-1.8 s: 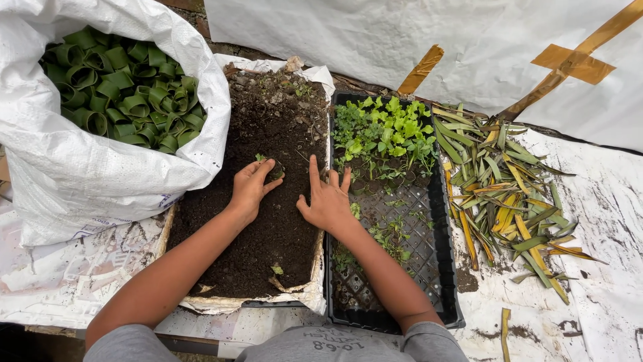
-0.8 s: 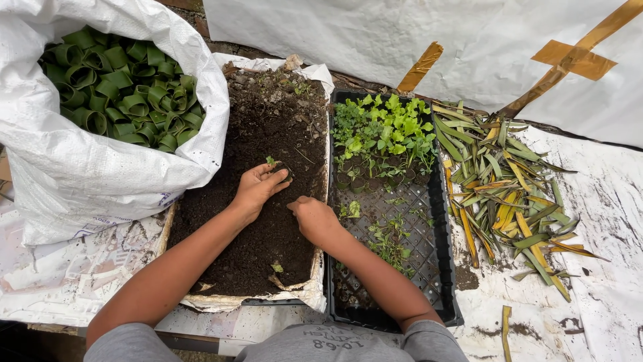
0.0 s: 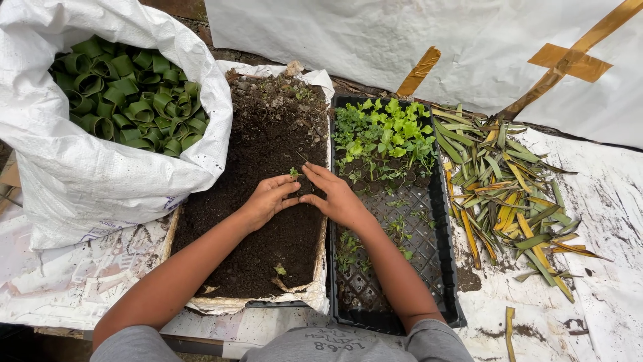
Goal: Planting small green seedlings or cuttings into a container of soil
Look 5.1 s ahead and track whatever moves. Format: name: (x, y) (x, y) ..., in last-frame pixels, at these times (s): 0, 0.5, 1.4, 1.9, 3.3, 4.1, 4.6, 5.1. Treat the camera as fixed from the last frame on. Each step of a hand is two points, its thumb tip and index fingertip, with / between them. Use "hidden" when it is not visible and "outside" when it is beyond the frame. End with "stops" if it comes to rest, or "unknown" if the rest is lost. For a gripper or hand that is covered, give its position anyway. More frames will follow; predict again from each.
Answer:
leaf-roll pot with seedling: (300, 185) (301, 182) (305, 183) (305, 183) (305, 184) (301, 183) (304, 192) (329, 207)
left hand: (302, 185)/(303, 175) (298, 181)/(300, 172) (298, 183)/(301, 175) (299, 183)/(302, 176) (298, 185)/(302, 178) (304, 186)/(303, 175) (310, 195)/(308, 180) (315, 199)/(316, 192)
right hand: (301, 196)/(303, 165) (302, 191)/(298, 171) (304, 195)/(302, 173) (304, 196)/(303, 174) (304, 195)/(307, 184) (299, 198)/(308, 152) (303, 216)/(299, 161) (322, 229)/(323, 176)

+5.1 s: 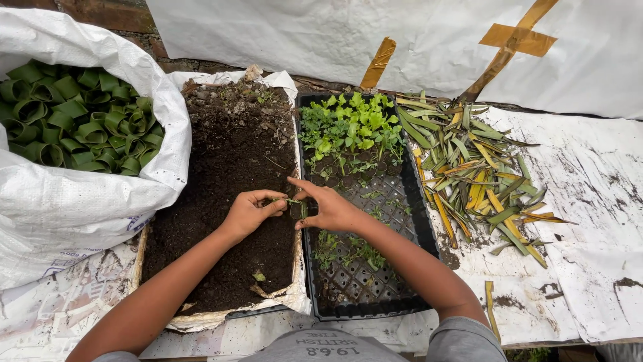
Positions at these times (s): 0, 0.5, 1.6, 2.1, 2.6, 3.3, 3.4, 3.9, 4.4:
leaf-roll pot with seedling: (299, 208) (381, 222) (407, 197) (410, 197) (388, 206) (403, 187) (403, 182) (400, 176) (402, 176)
left hand: (284, 202)/(286, 195) (330, 227)/(336, 218) (389, 220)/(393, 215) (391, 212)/(397, 216) (390, 201)/(384, 201) (408, 180)/(401, 180) (407, 172)/(400, 173) (401, 167)/(399, 166) (399, 162)/(397, 160)
right hand: (295, 231)/(290, 178) (369, 229)/(373, 208) (399, 198)/(410, 181) (400, 200)/(416, 180) (380, 216)/(399, 182) (393, 195)/(414, 167) (392, 190)/(415, 162) (392, 186)/(410, 161) (394, 187)/(416, 165)

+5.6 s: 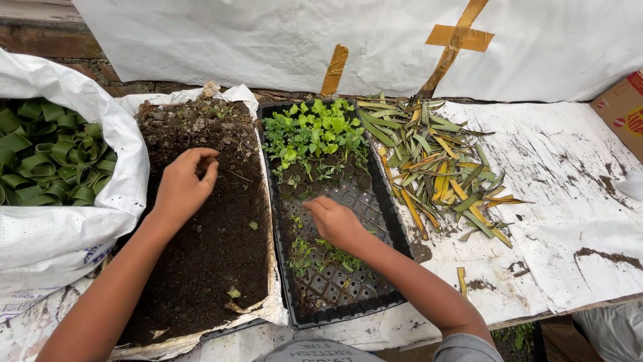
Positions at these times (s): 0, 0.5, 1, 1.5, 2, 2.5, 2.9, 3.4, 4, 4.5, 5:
green leaf-roll pot: hidden hidden hidden hidden hidden hidden hidden (192, 194) (194, 210) (196, 211) (205, 212)
left hand: (213, 164)/(216, 156) (101, 158)/(63, 146) (91, 156)/(68, 122) (30, 142)/(31, 116) (70, 126)/(44, 116) (87, 126)/(43, 121) (69, 149)/(71, 150) (183, 197)/(183, 200) (207, 213)/(200, 197) (206, 211)/(202, 198) (214, 227)/(207, 201)
right hand: (312, 212)/(306, 207) (235, 279)/(223, 256) (236, 278)/(224, 258) (236, 280)/(225, 257) (235, 278)/(224, 257) (236, 279)/(224, 257) (241, 272)/(224, 256) (240, 232)/(237, 213) (233, 195)/(228, 185) (222, 218)/(227, 202) (225, 202)/(213, 187)

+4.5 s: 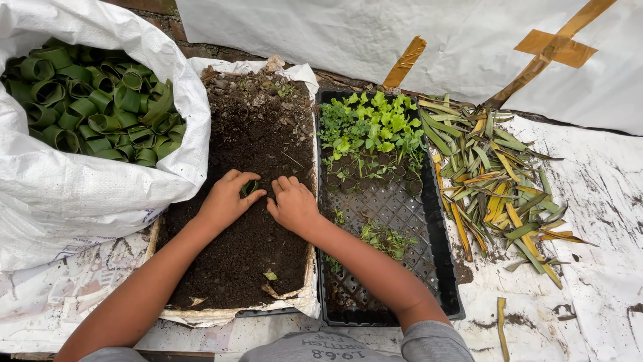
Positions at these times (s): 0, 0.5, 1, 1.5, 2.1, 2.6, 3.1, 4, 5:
green leaf-roll pot: (249, 188) (256, 190) (255, 189) (250, 181) (275, 206) (260, 192) (258, 193) (256, 194) (266, 216)
left hand: (259, 190)/(256, 176) (264, 207)/(260, 179) (262, 195)/(255, 180) (258, 187)/(253, 169) (286, 215)/(282, 198) (270, 197)/(263, 183) (268, 197)/(262, 183) (266, 195)/(260, 182) (274, 220)/(278, 213)
right hand: (269, 198)/(275, 182) (275, 184)/(266, 166) (273, 207)/(277, 198) (268, 224)/(267, 202) (286, 177)/(279, 172) (293, 221)/(277, 196) (286, 198)/(292, 167) (270, 220)/(291, 198) (287, 236)/(290, 211)

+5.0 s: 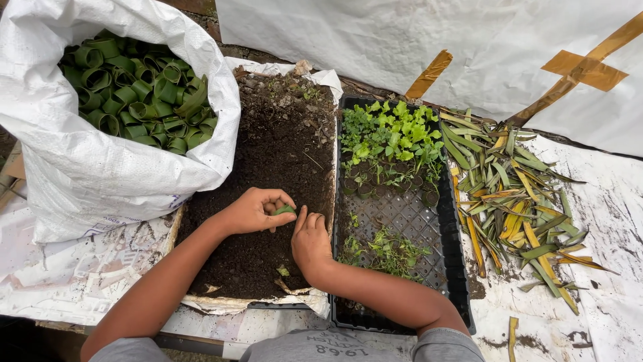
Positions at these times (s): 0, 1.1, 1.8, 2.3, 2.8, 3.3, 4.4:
green leaf-roll pot: (283, 211) (267, 186) (272, 186) (281, 198) (275, 197) (290, 198) (286, 194)
small round green leaf: hidden (296, 203) (298, 146) stops
left hand: (291, 216)/(294, 210) (277, 191)/(274, 177) (274, 196)/(275, 162) (282, 207)/(287, 179) (279, 206)/(279, 178) (297, 207)/(293, 181) (287, 201)/(287, 172)
right hand: (300, 235)/(305, 210) (298, 197)/(300, 182) (280, 210)/(287, 184) (301, 220)/(296, 207) (293, 196)/(290, 183) (300, 193)/(294, 180) (306, 195)/(295, 189)

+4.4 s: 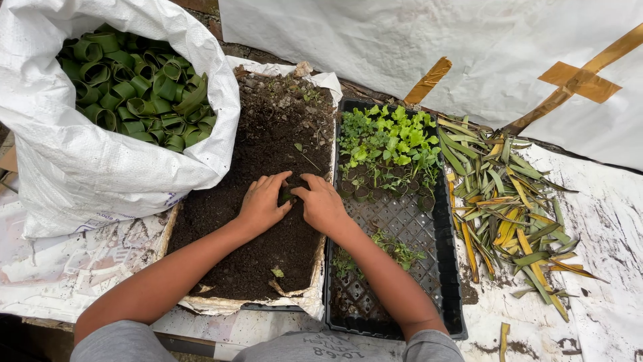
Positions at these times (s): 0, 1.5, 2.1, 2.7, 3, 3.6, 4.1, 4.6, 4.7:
small green seedling: hidden hidden hidden hidden hidden (406, 274) (437, 280) (428, 249) (399, 233)
left hand: (287, 202)/(288, 174) (285, 205)/(293, 187) (286, 204)/(293, 182) (286, 204)/(293, 183) (286, 205)/(293, 184) (286, 203)/(293, 184) (285, 208)/(292, 188) (281, 197)/(288, 181) (282, 195)/(291, 182)
right hand: (306, 196)/(295, 190) (352, 238)/(335, 234) (393, 246)/(393, 244) (401, 267)/(406, 263) (431, 256)/(426, 258) (403, 273)/(407, 268) (439, 286)/(443, 283) (439, 254)/(437, 249) (406, 233)/(403, 230)

